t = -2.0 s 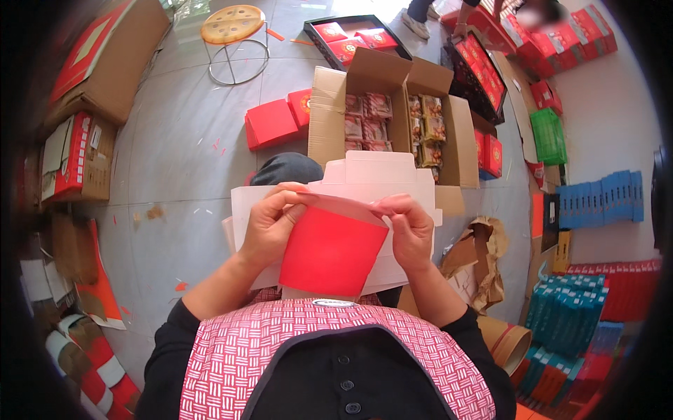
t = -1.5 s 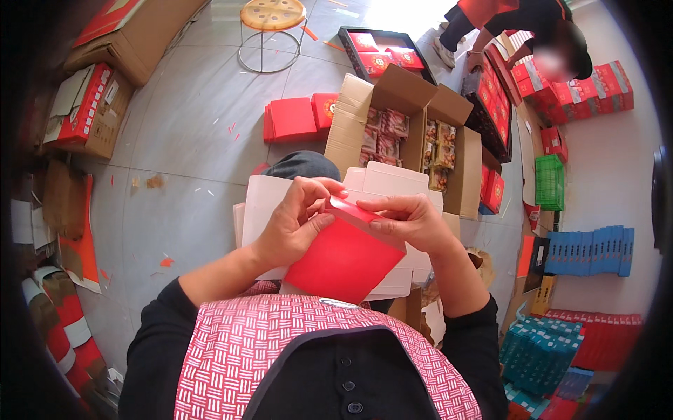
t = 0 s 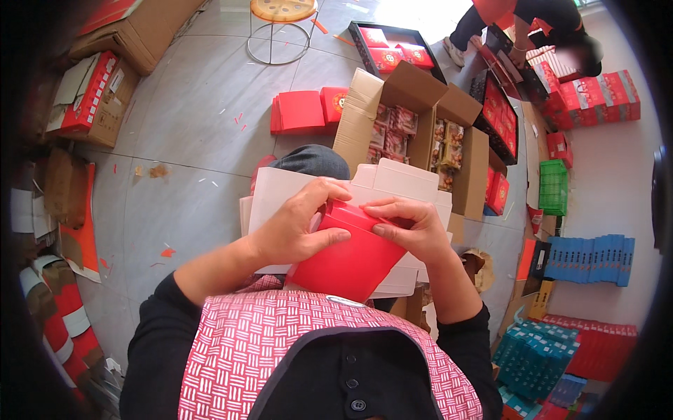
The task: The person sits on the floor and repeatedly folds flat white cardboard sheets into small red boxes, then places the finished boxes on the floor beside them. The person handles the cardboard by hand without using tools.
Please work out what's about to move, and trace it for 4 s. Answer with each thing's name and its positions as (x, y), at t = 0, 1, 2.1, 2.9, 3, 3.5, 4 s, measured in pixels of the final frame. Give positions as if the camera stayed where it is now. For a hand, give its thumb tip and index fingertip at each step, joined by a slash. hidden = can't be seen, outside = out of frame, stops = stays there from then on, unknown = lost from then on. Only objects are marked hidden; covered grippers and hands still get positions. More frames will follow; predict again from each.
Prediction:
small red cardboard box: (347, 252) (346, 251) (342, 257) (307, 211) (314, 207) (283, 162) (327, 174)
pink striped snack packet: hidden hidden hidden (383, 161) (388, 156) (499, 183) (363, 192)
left hand: (344, 236)/(347, 208) (371, 237)/(373, 224) (344, 240)/(343, 225) (282, 183)/(272, 177) (292, 178)/(281, 172) (241, 138)/(257, 135) (262, 154)/(286, 144)
right hand: (375, 230)/(367, 211) (394, 226)/(386, 212) (387, 242)/(378, 233) (384, 170)/(385, 158) (387, 165)/(388, 160) (485, 186)/(492, 175) (438, 226)/(445, 197)

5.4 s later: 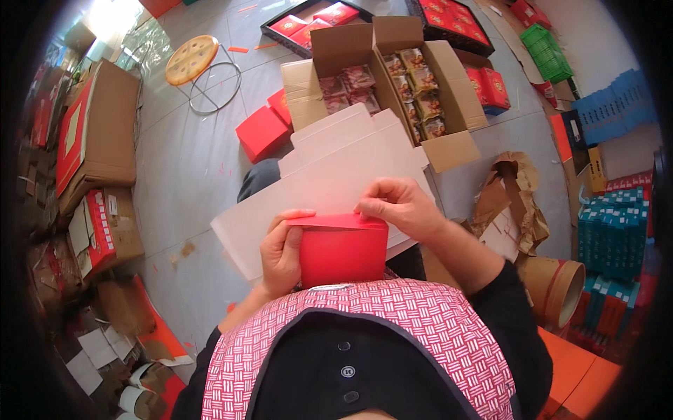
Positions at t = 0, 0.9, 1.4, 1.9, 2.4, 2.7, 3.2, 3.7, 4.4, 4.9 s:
small red cardboard box: (343, 250) (338, 255) (347, 249) (348, 243) (346, 245) (344, 246) (345, 254) (349, 252) (326, 150) (249, 124)
left hand: (297, 225)/(311, 220) (325, 243)/(309, 231) (324, 239)/(313, 232) (371, 231)/(364, 221) (371, 227)/(366, 218) (322, 227)/(315, 188) (327, 245)/(319, 229) (334, 256)/(320, 234) (274, 190)/(239, 144) (239, 125)/(219, 115)
right hand: (362, 210)/(360, 208) (339, 230)/(323, 219) (373, 214)/(364, 205) (374, 202)/(367, 199) (378, 213)/(370, 210) (383, 217)/(374, 218) (378, 228)/(366, 224) (378, 233)/(369, 221) (345, 151)/(331, 128) (421, 98)/(416, 96)

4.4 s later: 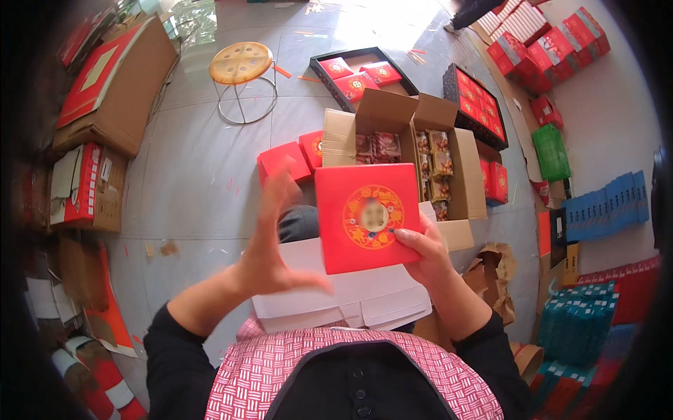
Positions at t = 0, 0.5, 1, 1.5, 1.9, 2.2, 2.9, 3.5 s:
small red cardboard box: (369, 217) (278, 152) (287, 156) stops
flat white cardboard sheet: (342, 283) (342, 283) (342, 283) (342, 283) (359, 279) (387, 235) (379, 232) (368, 225)
left hand: (331, 249)/(317, 195) (268, 149)/(251, 130) (258, 151)/(264, 145) (255, 251)/(260, 235) (254, 260)/(264, 238) (238, 229)/(271, 204) (299, 245)/(348, 232) (300, 284)/(328, 276)
right hand: (398, 230)/(384, 202) (451, 190)/(446, 186) (461, 230)/(451, 224) (405, 275)/(433, 246) (425, 279)/(441, 258) (483, 232)/(483, 221) (429, 179)/(423, 171) (410, 175)/(407, 168)

